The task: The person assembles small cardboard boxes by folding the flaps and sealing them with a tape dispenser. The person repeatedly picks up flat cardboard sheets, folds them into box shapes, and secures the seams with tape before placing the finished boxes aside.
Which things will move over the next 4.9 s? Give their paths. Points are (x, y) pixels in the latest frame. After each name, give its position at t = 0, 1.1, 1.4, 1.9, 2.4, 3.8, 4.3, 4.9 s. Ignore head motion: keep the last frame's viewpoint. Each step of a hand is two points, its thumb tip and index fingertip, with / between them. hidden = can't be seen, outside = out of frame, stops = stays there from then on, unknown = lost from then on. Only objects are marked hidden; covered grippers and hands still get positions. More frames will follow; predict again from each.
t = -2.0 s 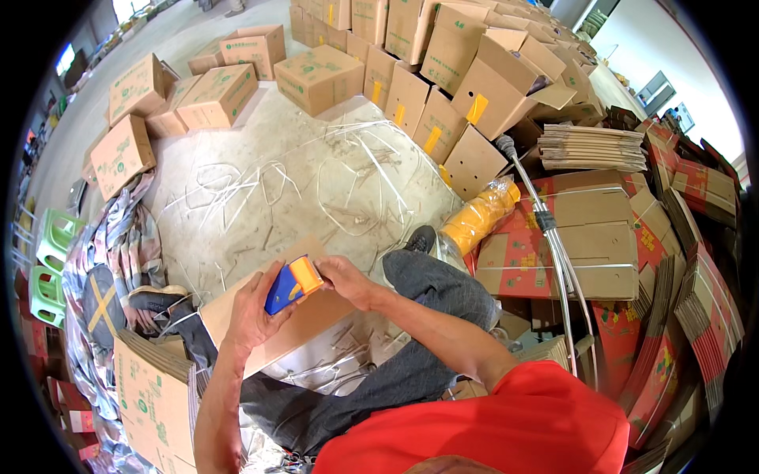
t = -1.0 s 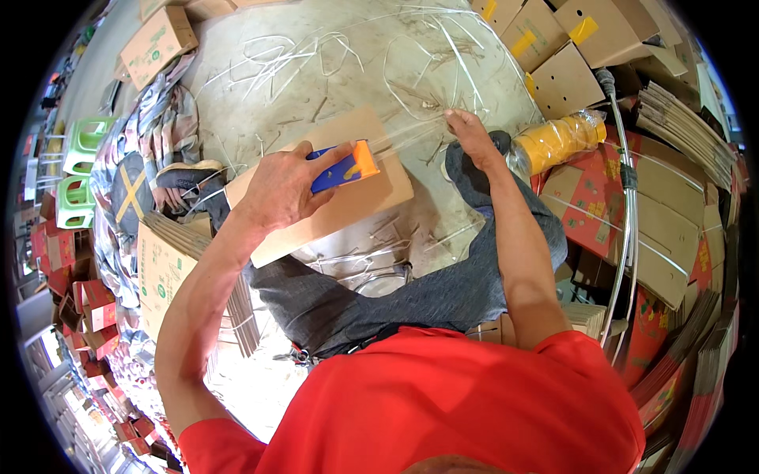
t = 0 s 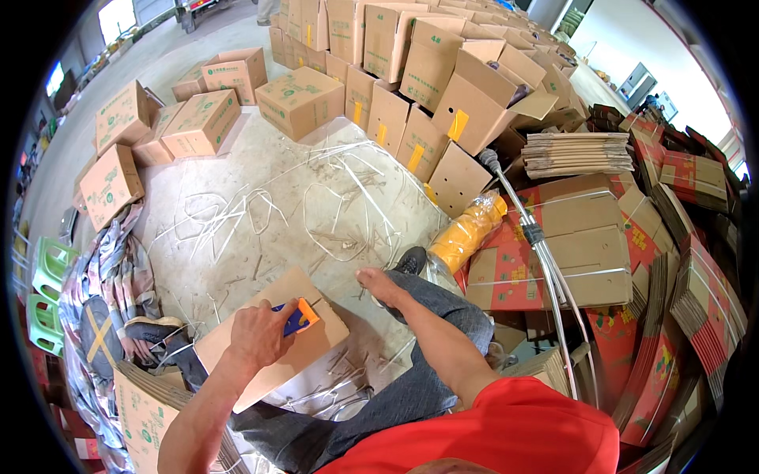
blue and orange tape dispenser: (296, 318) (294, 318) (295, 318) (288, 317) (291, 317) (286, 324) (297, 320) (246, 354)
left hand: (291, 337)/(294, 304) (292, 335)/(292, 306) (292, 336)/(291, 303) (287, 332)/(283, 306) (284, 333)/(289, 300) (290, 337)/(291, 307) (291, 328)/(292, 303) (236, 359)/(240, 338)
right hand: (354, 272)/(361, 284) (345, 283)/(351, 294) (345, 285)/(351, 296) (334, 298)/(336, 292) (336, 291)/(337, 302) (314, 283)/(320, 284) (308, 288)/(314, 294) (313, 286)/(319, 294)

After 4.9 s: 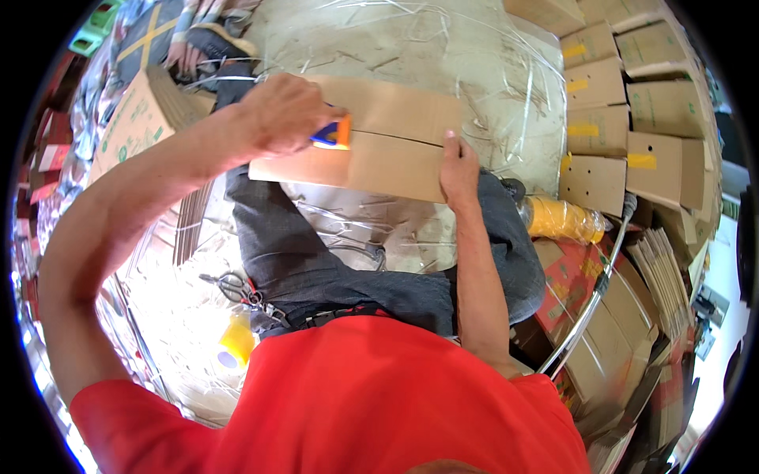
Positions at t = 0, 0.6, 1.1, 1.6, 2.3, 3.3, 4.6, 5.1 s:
blue and orange tape dispenser: (331, 133) (237, 154) (331, 133) (312, 149) (299, 129) (310, 128) (207, 136) (224, 244)
brown cardboard box with green print: (362, 136) (366, 137) (443, 143) (420, 141) (422, 137) (434, 138) (423, 130) (426, 144)
left hand: (313, 129)/(339, 113) (228, 173)/(248, 142) (318, 158)/(337, 121) (298, 168)/(322, 140) (313, 135)/(299, 118) (325, 128)/(303, 114) (239, 142)/(211, 125) (234, 245)/(211, 240)
right hand: (450, 133)/(441, 144) (457, 137)/(445, 142) (529, 153)/(520, 161) (511, 146)/(506, 154) (539, 139)/(521, 145) (543, 148)/(529, 154) (517, 136)/(510, 144) (517, 147)/(510, 153)

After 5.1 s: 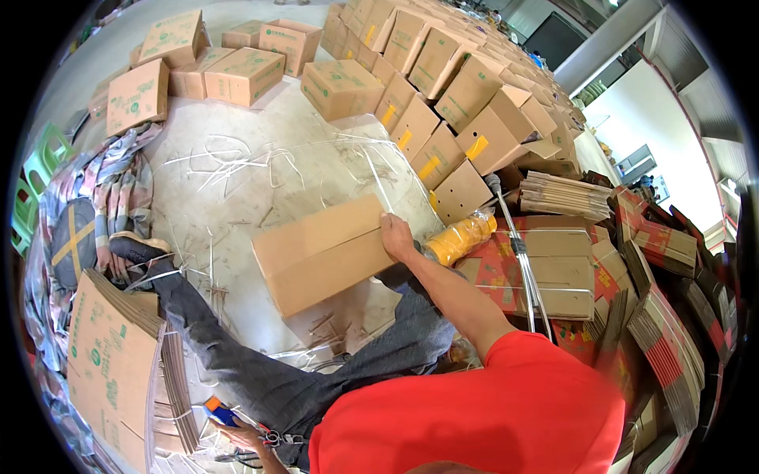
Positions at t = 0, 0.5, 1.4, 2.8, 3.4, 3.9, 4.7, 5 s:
blue and orange tape dispenser: (222, 414) (235, 416) (243, 426) stops
brown cardboard box with green print: (325, 252) (330, 255) (341, 250) (296, 1) hidden hidden hidden hidden
brown cardboard box with green print: (113, 367) (113, 367) (113, 367) (113, 367) (113, 367) (110, 366) (175, 325) (288, 263)
left hand: (230, 414)/(208, 418) (237, 416)/(223, 416) (273, 288)/(276, 282) (186, 16)/(189, 18) (161, 308)/(122, 295) (155, 355)/(136, 336) (287, 255)/(282, 254) (312, 240)/(314, 229)
right hand: (385, 214)/(385, 222) (395, 216)/(393, 223) (406, 214)/(402, 223) (405, 202)/(409, 196) (376, 237)/(374, 231) (382, 256)/(380, 253) (334, 224)/(339, 184) (405, 193)/(401, 183)

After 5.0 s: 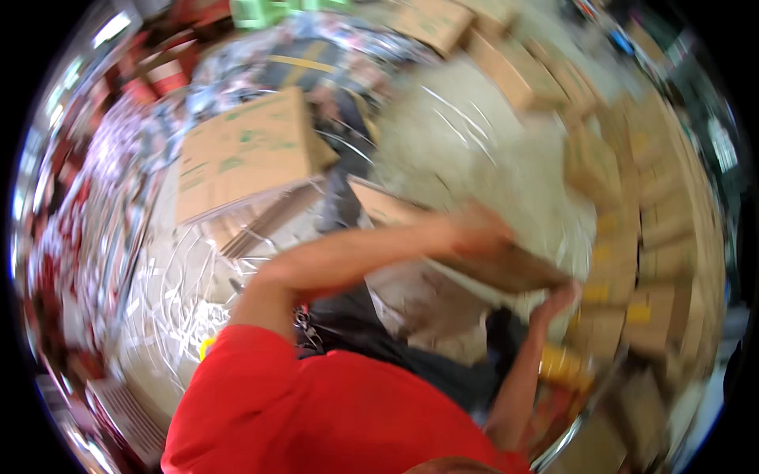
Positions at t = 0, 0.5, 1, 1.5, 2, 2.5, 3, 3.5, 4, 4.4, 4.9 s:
brown cardboard box with green print: (457, 243) (478, 261) (474, 270) (467, 238) (460, 237) (458, 238) (459, 241) (464, 242) (449, 256) stops
left hand: (488, 247)/(495, 242) (397, 226)/(390, 225) (397, 240)/(379, 236) (390, 202)/(391, 190) (422, 227)/(427, 207) (427, 273)/(417, 250) (444, 245)/(443, 223) (490, 207)/(503, 186) (494, 252)/(508, 251) (474, 263)/(493, 260) (478, 262)/(496, 257)
right hand: (567, 288)/(570, 279) (566, 282)/(565, 282) (549, 297)/(546, 296) (523, 291)/(526, 280) (476, 276)/(493, 269) (497, 268)/(494, 264) (494, 285)/(503, 279) (490, 288)/(498, 281) (486, 290)/(505, 280) (484, 293)/(503, 283) (486, 291)/(501, 286)

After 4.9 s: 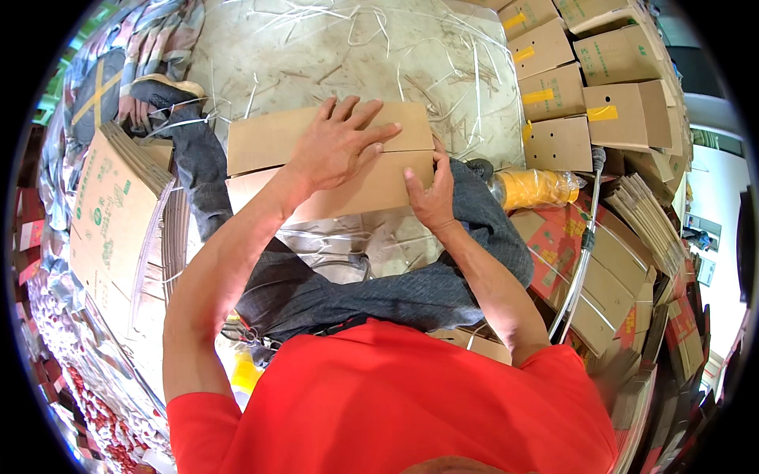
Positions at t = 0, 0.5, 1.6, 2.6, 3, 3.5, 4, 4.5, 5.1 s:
blue and orange tape dispenser: (231, 306) (231, 306) (231, 306) (201, 223) (371, 147) (359, 144) (369, 144) (377, 145) (376, 150)
brown cardboard box with green print: (332, 162) (331, 162) (332, 160) (321, 145) (310, 168) stops
left hand: (375, 146)/(395, 125) (374, 152)/(396, 129) (226, 258)/(219, 254) (226, 232)/(185, 215) (366, 177)/(366, 120) (353, 171)/(352, 117) (362, 173)/(365, 118) (354, 174)/(396, 124) (349, 171)/(396, 136)
right hand: (407, 169)/(424, 150) (439, 133)/(437, 136) (438, 136)/(425, 138) (414, 132)/(410, 129) (402, 141)/(395, 133) (422, 135)/(430, 129) (409, 131)/(383, 162) (407, 135)/(395, 154) (457, 135)/(458, 152)

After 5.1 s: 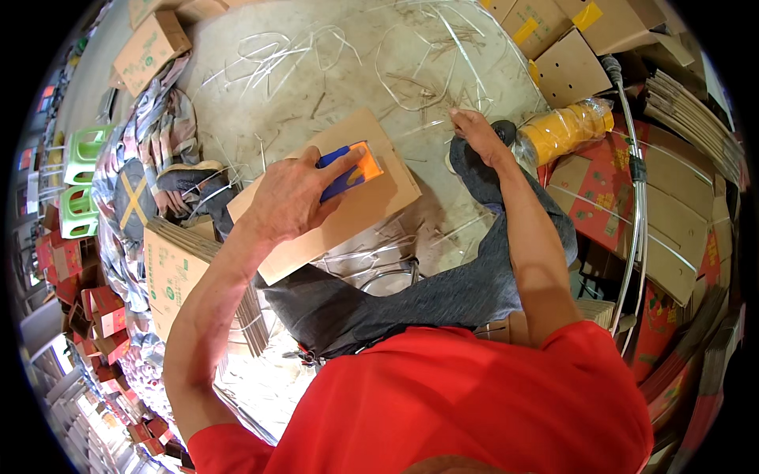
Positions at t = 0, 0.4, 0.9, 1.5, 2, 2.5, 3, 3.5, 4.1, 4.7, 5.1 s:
blue and orange tape dispenser: (349, 169) (354, 168) (359, 169) (357, 171) (360, 168) (369, 166) (281, 215) (239, 248) (305, 205) (315, 206) (290, 209)
brown cardboard box with green print: (326, 199) (326, 199) (326, 199) (326, 199) (330, 207) (322, 196) (323, 197) (319, 198) (392, 156) (385, 158) (384, 156)
left hand: (335, 197)/(360, 149) (344, 192)/(364, 150) (351, 185)/(365, 148) (347, 188)/(364, 150) (348, 180)/(352, 164) (366, 171)/(362, 158) (269, 215)/(279, 205) (235, 265)/(241, 233) (310, 227)/(297, 199) (316, 220)/(314, 198) (318, 217)/(319, 208)
right hand: (450, 110)/(459, 127) (439, 120)/(446, 136) (391, 149)/(388, 162) (363, 109)/(347, 106) (380, 138)/(388, 132) (380, 129)/(378, 143) (385, 132)/(390, 138) (391, 125)/(392, 136) (470, 81)/(464, 93) (471, 77)/(470, 90) (465, 76)/(464, 87)

